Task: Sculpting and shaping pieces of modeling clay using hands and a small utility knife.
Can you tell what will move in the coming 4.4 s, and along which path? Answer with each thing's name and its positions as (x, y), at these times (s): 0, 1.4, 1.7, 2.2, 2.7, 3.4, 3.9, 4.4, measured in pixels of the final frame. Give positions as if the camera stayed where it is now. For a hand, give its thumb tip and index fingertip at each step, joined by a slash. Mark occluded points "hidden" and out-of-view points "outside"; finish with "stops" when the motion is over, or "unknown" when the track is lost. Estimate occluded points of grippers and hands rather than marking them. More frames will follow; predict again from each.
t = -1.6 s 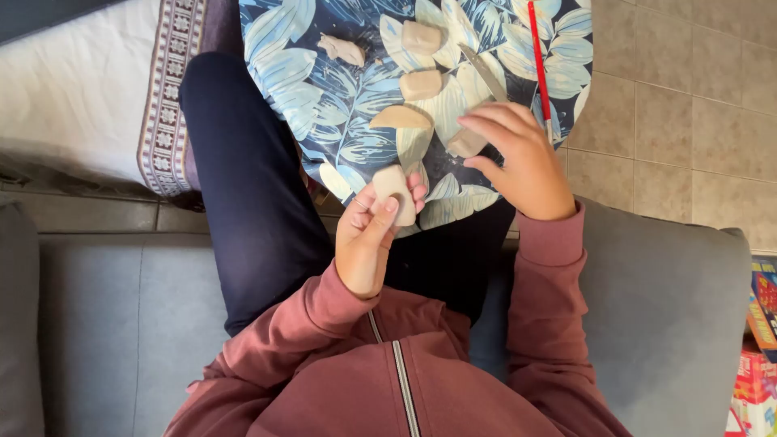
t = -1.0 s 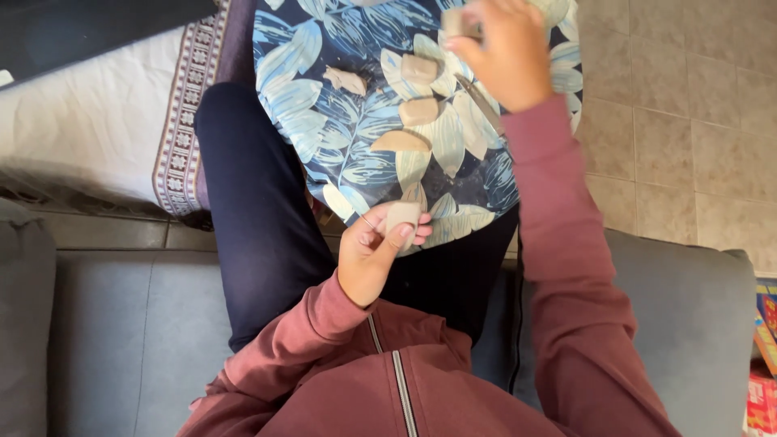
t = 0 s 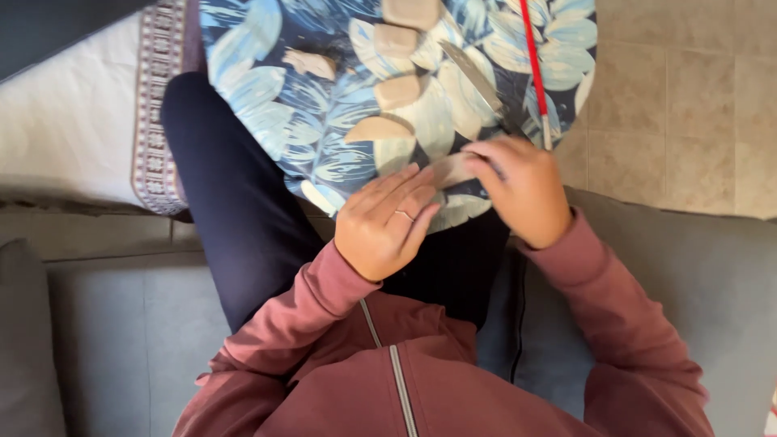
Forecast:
flat beige clay slab: (449, 170) (440, 171) (440, 166) (440, 166) (449, 162) (449, 161) (455, 151) (438, 163)
left hand: (442, 203)/(439, 183) (402, 180)/(411, 153) (398, 179)/(408, 154) (401, 180)/(402, 150) (416, 220)/(450, 161) (410, 233)/(454, 154) (426, 215)/(474, 142) (467, 208)/(475, 171)
right hand: (464, 162)/(467, 149) (401, 225)/(414, 161) (441, 207)/(451, 150) (398, 222)/(396, 171) (426, 172)/(459, 103) (468, 171)/(512, 106) (446, 191)/(472, 143) (484, 163)/(456, 151)

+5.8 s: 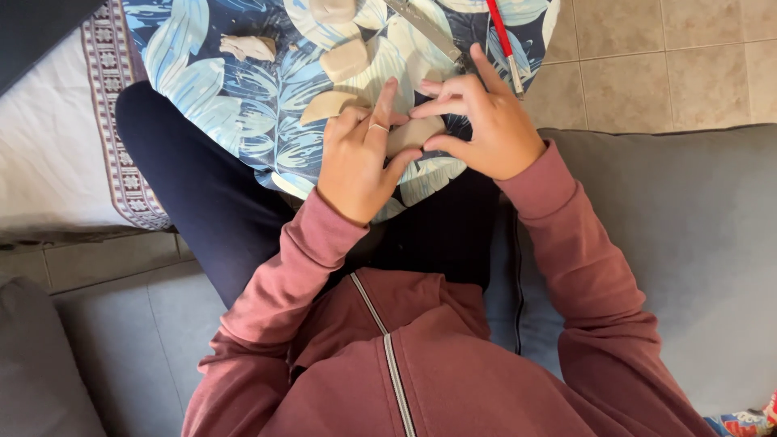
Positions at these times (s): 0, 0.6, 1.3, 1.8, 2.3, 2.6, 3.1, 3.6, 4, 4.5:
left hand: (420, 150)/(392, 84) (393, 160)/(372, 102) (362, 181)/(320, 133) (361, 183)/(319, 134) (438, 208)/(386, 153) (421, 194)/(368, 134) (376, 170)/(355, 128) (378, 191)/(348, 135) (369, 185)/(346, 140) (365, 184)/(332, 137)
right hand: (421, 139)/(439, 103) (449, 131)/(469, 93) (360, 200)/(373, 140) (385, 229)/(389, 171) (411, 180)/(424, 112) (407, 173)/(421, 110) (379, 188)/(389, 128) (410, 165)/(421, 111) (382, 184)/(395, 125) (360, 192)/(369, 135)

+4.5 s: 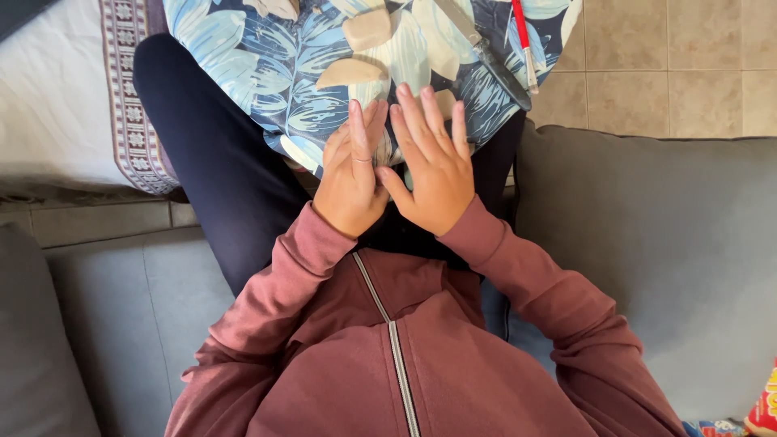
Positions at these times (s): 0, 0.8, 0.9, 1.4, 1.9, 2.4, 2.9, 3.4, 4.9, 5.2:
left hand: (379, 157)/(354, 101) (410, 197)/(384, 127) (414, 198)/(395, 129) (420, 202)/(393, 124) (423, 201)/(392, 129) (395, 188)/(382, 122) (387, 193)/(379, 123) (389, 192)/(380, 122) (433, 180)/(430, 114) (473, 172)/(475, 116)
right hand: (374, 164)/(389, 106) (430, 138)/(457, 76) (429, 136)/(462, 75) (430, 138)/(459, 80) (430, 142)/(456, 79) (393, 167)/(402, 112) (444, 138)/(466, 80) (425, 138)/(427, 89) (512, 80)/(510, 57) (505, 90)/(500, 45)

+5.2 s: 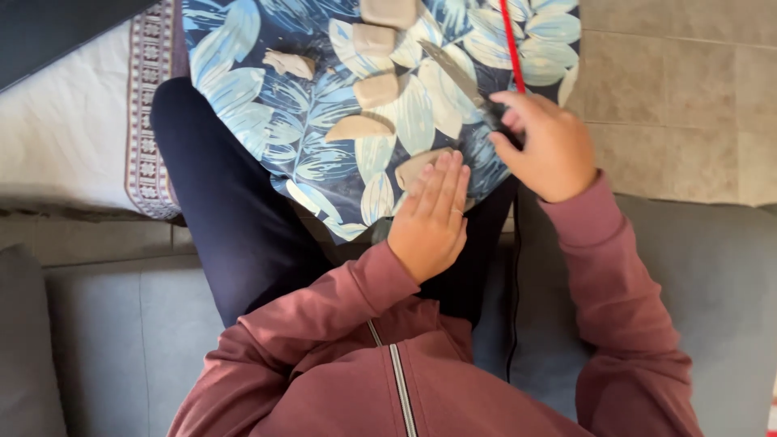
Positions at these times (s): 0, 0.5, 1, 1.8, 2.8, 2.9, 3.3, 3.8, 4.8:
crescent-shaped clay piece: (358, 126) (358, 126) (375, 121) (425, 156) (444, 164) (444, 167) (442, 166) (440, 166) (428, 176)
black-handled knife: (481, 102) (550, 60) (522, 66) (517, 74) (512, 77) (512, 78) (511, 76) (509, 77) (422, 117)
left hand: (465, 211)/(468, 162) (365, 147)/(356, 90) (363, 142)/(364, 106) (432, 166)/(436, 145) (450, 180)/(440, 152) (451, 182)/(442, 153) (441, 177)/(437, 151) (442, 176)/(434, 147) (464, 223)/(486, 198)
right hand: (496, 139)/(492, 101) (608, 65)/(609, 45) (556, 84)/(563, 57) (553, 80)/(553, 64) (549, 87)/(548, 70) (548, 86)/(547, 71) (549, 85)/(546, 70) (547, 84)/(546, 69) (463, 47)/(459, 43)

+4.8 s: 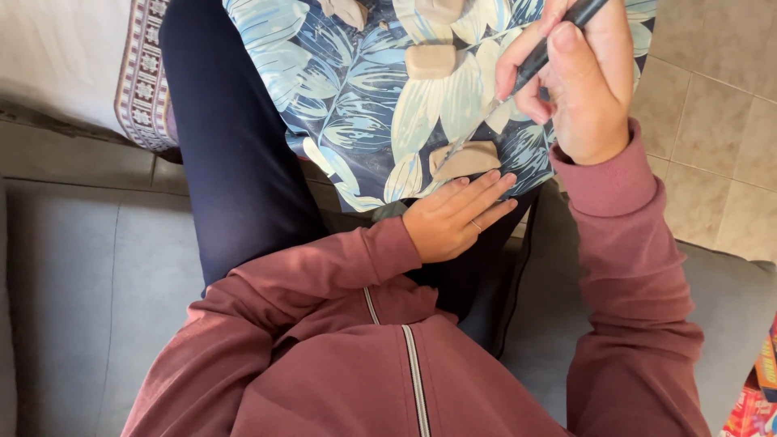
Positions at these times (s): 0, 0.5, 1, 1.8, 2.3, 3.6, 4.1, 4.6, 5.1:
black-handled knife: (504, 95) (495, 94) (501, 88) (517, 80) (535, 93) (581, 148) (598, 157) (585, 143) (572, 130)
thin arched clay strip: hidden hidden hidden hidden hidden (452, 136) (452, 136) (452, 136) (468, 119)
left hand: (482, 215)/(512, 194) (484, 217)/(511, 193) (480, 214)/(514, 188) (480, 214)/(512, 187) (483, 213)/(510, 185) (482, 208)/(509, 181) (479, 209)/(508, 181) (450, 133)/(469, 113) (484, 125)/(496, 106)
right hand: (570, 27)/(558, 23) (558, 18)/(544, 15) (556, 13)/outside (581, 12)/(565, 11) (605, 38)/(595, 29) (648, 132)/(673, 121) (660, 140)/(695, 133) (662, 143)/(669, 138) (649, 133)/(644, 129)

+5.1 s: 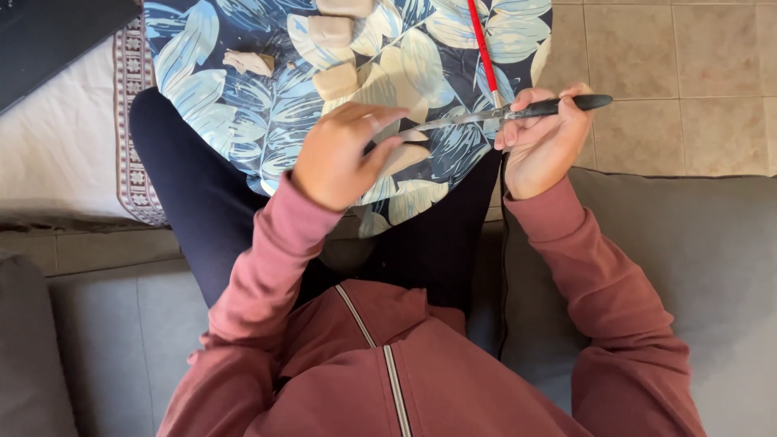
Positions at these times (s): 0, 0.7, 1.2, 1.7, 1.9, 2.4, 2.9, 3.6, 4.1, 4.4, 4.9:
flat beige clay slab: (406, 158) (406, 158) (406, 158) (406, 158) (391, 161) (390, 164) (340, 146) (340, 153) (336, 154) stops
crescent-shaped clay piece: (406, 155) (406, 155) (406, 155) (393, 157) (414, 112) stops
black-handled knife: (506, 113) (494, 89) (431, 85) stops
thin arched clay strip: (391, 132) (312, 110) (386, 24) (384, 30) stops
left hand: (396, 136)/(402, 116) (314, 120)/(315, 105) (386, 45)/(385, 1) (396, 196)/(373, 138) (393, 187)/(377, 122) (388, 177)/(383, 124) (325, 154)/(311, 118) (346, 176)/(328, 142) (402, 226)/(370, 172) (400, 224)/(377, 177) (390, 214)/(372, 178)
right hand: (575, 96)/(571, 93) (555, 102)/(553, 96) (428, 156)/(428, 115) (410, 160)/(411, 153) (430, 120)/(433, 113) (393, 165)/(386, 133) (351, 162)/(344, 136) (388, 169)/(348, 151) (364, 161)/(326, 145) (345, 166)/(306, 154) (345, 202)/(291, 193)

